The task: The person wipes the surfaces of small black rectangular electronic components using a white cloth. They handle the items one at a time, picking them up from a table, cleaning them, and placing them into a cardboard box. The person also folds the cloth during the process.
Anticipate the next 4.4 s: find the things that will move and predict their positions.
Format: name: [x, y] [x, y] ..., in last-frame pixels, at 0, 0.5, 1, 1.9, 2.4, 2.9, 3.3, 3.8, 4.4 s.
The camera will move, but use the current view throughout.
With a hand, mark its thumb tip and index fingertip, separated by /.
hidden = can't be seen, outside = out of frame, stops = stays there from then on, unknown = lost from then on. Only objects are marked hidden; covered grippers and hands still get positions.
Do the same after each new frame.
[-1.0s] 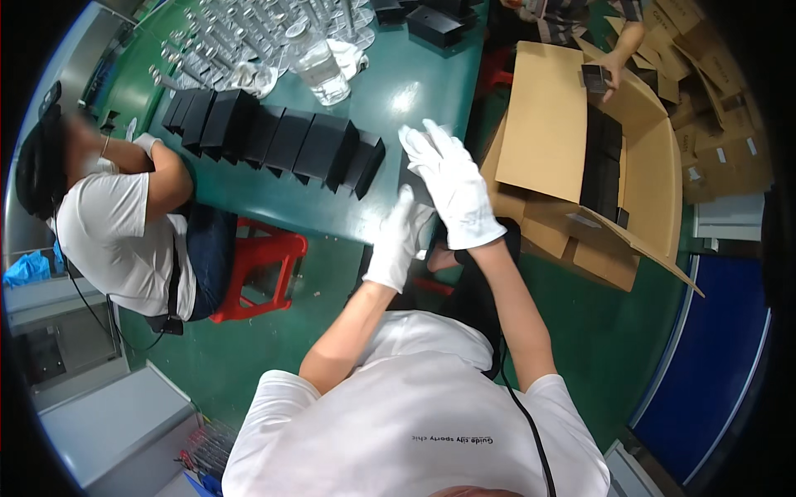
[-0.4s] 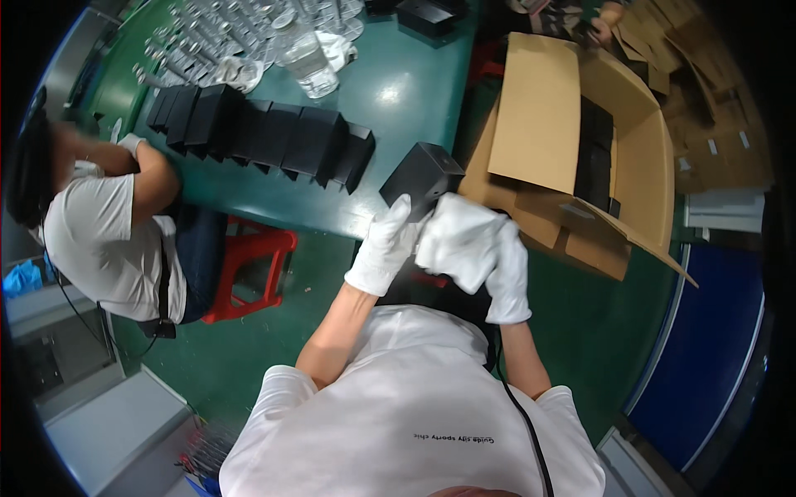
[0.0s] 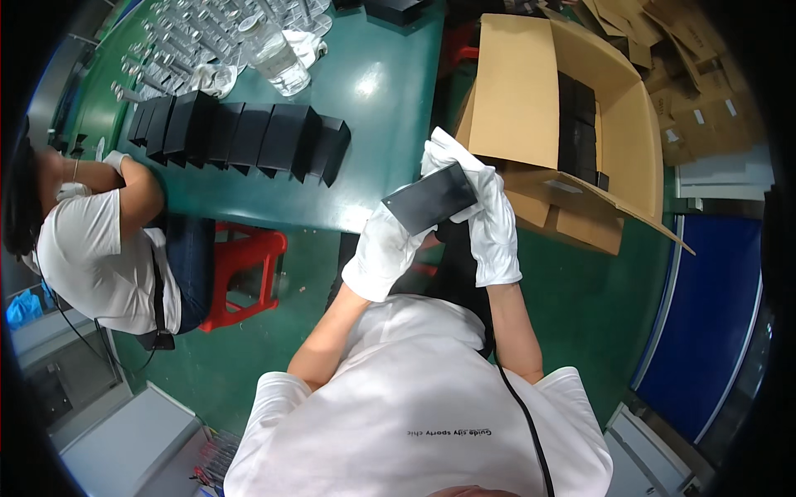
black rectangular component: [429, 199] [401, 191] [375, 179] [376, 183] [377, 186] [251, 119] [214, 133] [212, 141] [212, 141]
white cloth: [453, 158] [350, 231] [389, 126] [358, 176] [350, 283] [444, 265] [426, 269] [433, 253] [457, 245]
left hand: [428, 225]/[432, 207] [407, 214]/[401, 209] [380, 216]/[376, 202] [383, 209]/[378, 195] [385, 213]/[379, 189] [275, 165]/[266, 152] [236, 156]/[211, 153] [392, 128]/[390, 105] outside/[382, 3]
right hand: [491, 179]/[459, 168] [366, 259]/[356, 235] [391, 166]/[387, 136] [361, 189]/[353, 156] [387, 278]/[375, 264] [477, 236]/[433, 232] [454, 243]/[412, 239] [465, 214]/[420, 216] [470, 242]/[462, 230]

